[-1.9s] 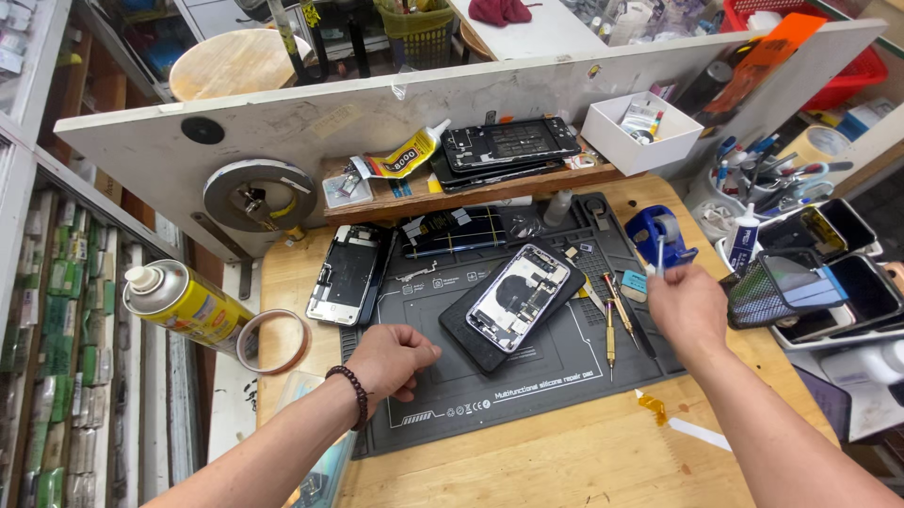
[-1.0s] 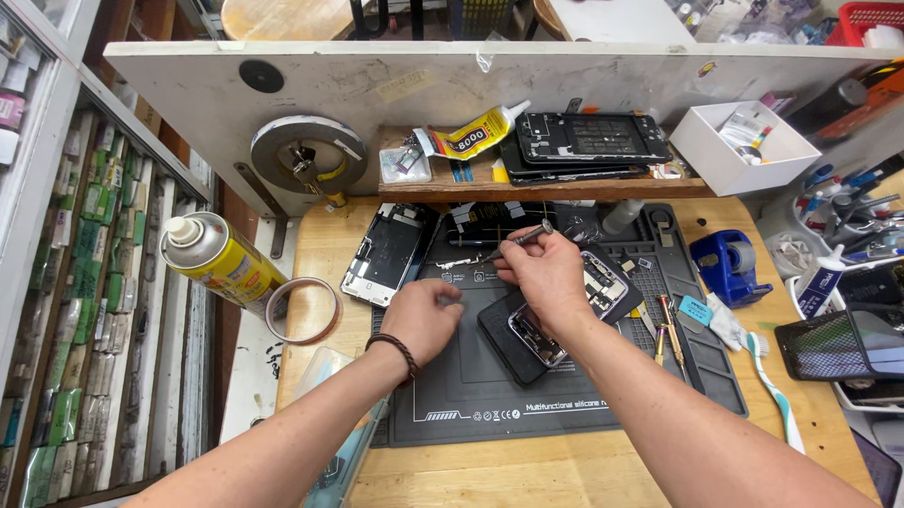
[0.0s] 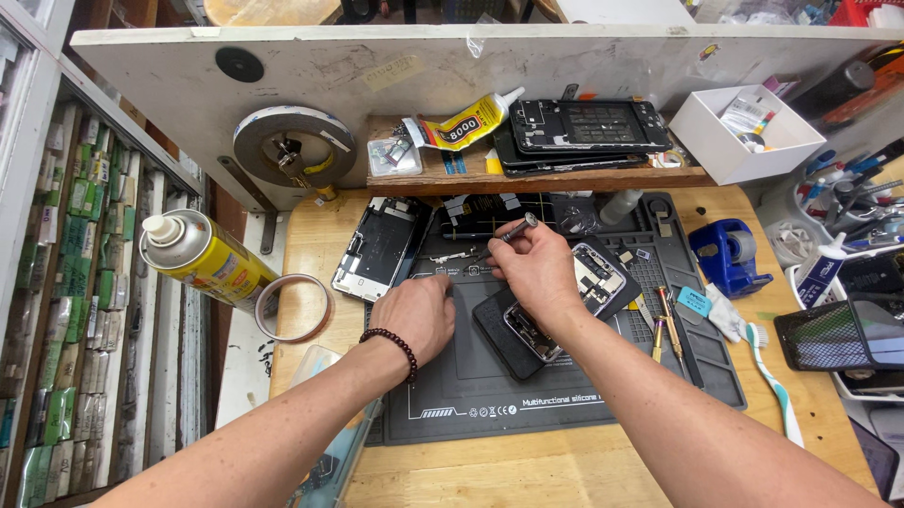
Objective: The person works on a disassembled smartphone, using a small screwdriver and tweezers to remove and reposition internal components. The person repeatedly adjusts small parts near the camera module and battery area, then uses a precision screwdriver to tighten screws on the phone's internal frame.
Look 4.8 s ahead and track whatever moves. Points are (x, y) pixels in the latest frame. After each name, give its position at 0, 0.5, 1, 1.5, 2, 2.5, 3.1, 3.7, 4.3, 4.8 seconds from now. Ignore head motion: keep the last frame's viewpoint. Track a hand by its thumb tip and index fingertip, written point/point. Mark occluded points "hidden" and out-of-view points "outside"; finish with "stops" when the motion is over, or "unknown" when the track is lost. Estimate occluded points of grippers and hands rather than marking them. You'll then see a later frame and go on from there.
silver precision screwdriver: (507, 237) (518, 236) (544, 253) (558, 248) (556, 248) (552, 250) (553, 252) (554, 253) (569, 260) (580, 282)
left hand: (446, 302)/(442, 298) (472, 282)/(460, 274) (487, 276)/(479, 276) (500, 287)/(483, 289) (500, 291)/(491, 291) (495, 293)/(487, 293) (497, 294)/(487, 293) (498, 295)/(490, 293) (491, 301)/(484, 285) (516, 312)/(493, 292)
right hand: (492, 244)/(496, 238) (524, 223)/(523, 227) (553, 241)/(547, 249) (564, 239)/(612, 200) (564, 237)/(609, 197) (553, 240)/(598, 192) (557, 242)/(602, 196) (556, 243)/(599, 197) (568, 260)/(620, 211) (569, 291)/(617, 228)

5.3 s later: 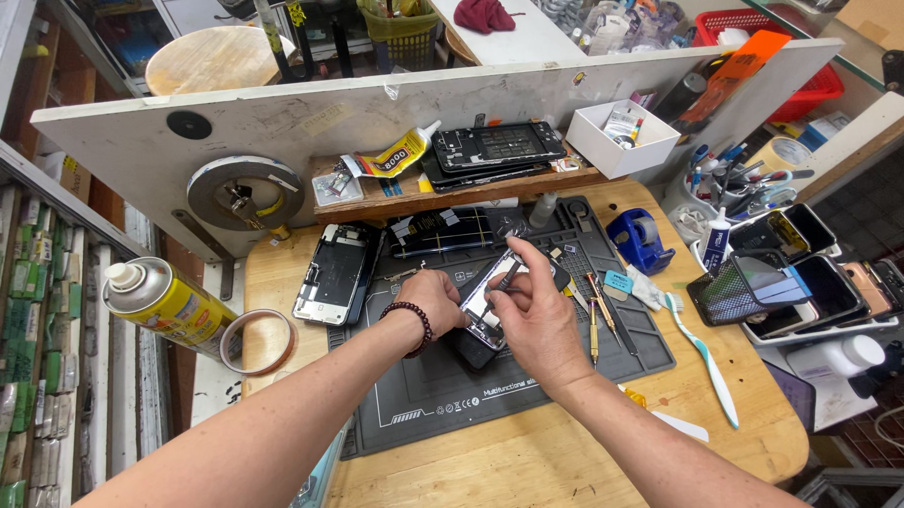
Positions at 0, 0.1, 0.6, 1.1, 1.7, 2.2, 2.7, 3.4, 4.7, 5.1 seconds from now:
silver precision screwdriver: (503, 285) (503, 285) (499, 285) (499, 286) (484, 296) (487, 295) (484, 296) (473, 301) (472, 299) (541, 280)
right hand: (494, 295)/(511, 240) (493, 296)/(510, 241) (492, 297)/(507, 241) (490, 296)/(505, 241) (481, 307)/(487, 258) (481, 313)/(491, 274) (479, 309)/(493, 292) (474, 310)/(484, 294) (474, 306)/(481, 287) (534, 276)/(561, 240)

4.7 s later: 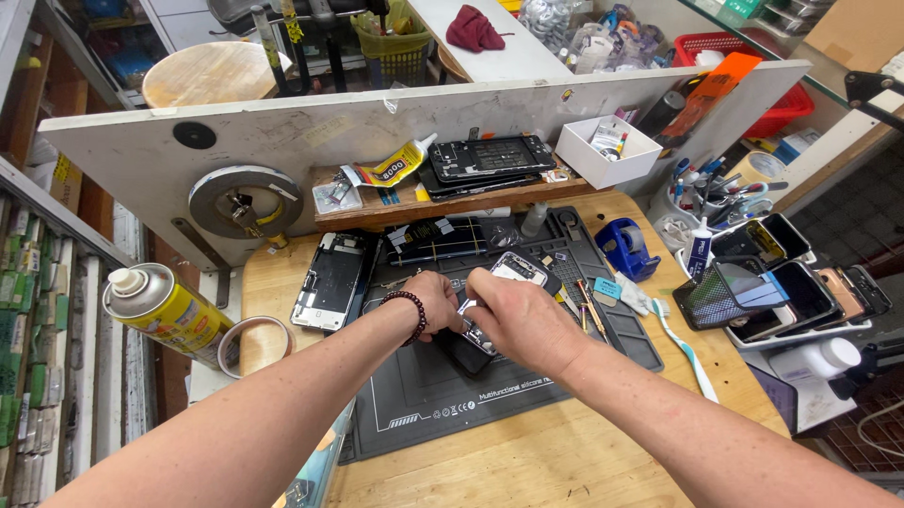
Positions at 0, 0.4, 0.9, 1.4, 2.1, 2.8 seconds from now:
silver precision screwdriver: (468, 305) (534, 286) (526, 282) (463, 266) (494, 262) (561, 303)
left hand: (468, 331)/(451, 315) (463, 327)/(454, 316) (416, 346)/(413, 349) (402, 318)/(402, 322) (408, 298)/(406, 289) (408, 296)/(409, 294)
right hand: (470, 312)/(476, 293) (526, 282)/(552, 248) (531, 273)/(539, 266) (446, 269)/(456, 264) (483, 253)/(493, 254) (585, 287)/(590, 269)

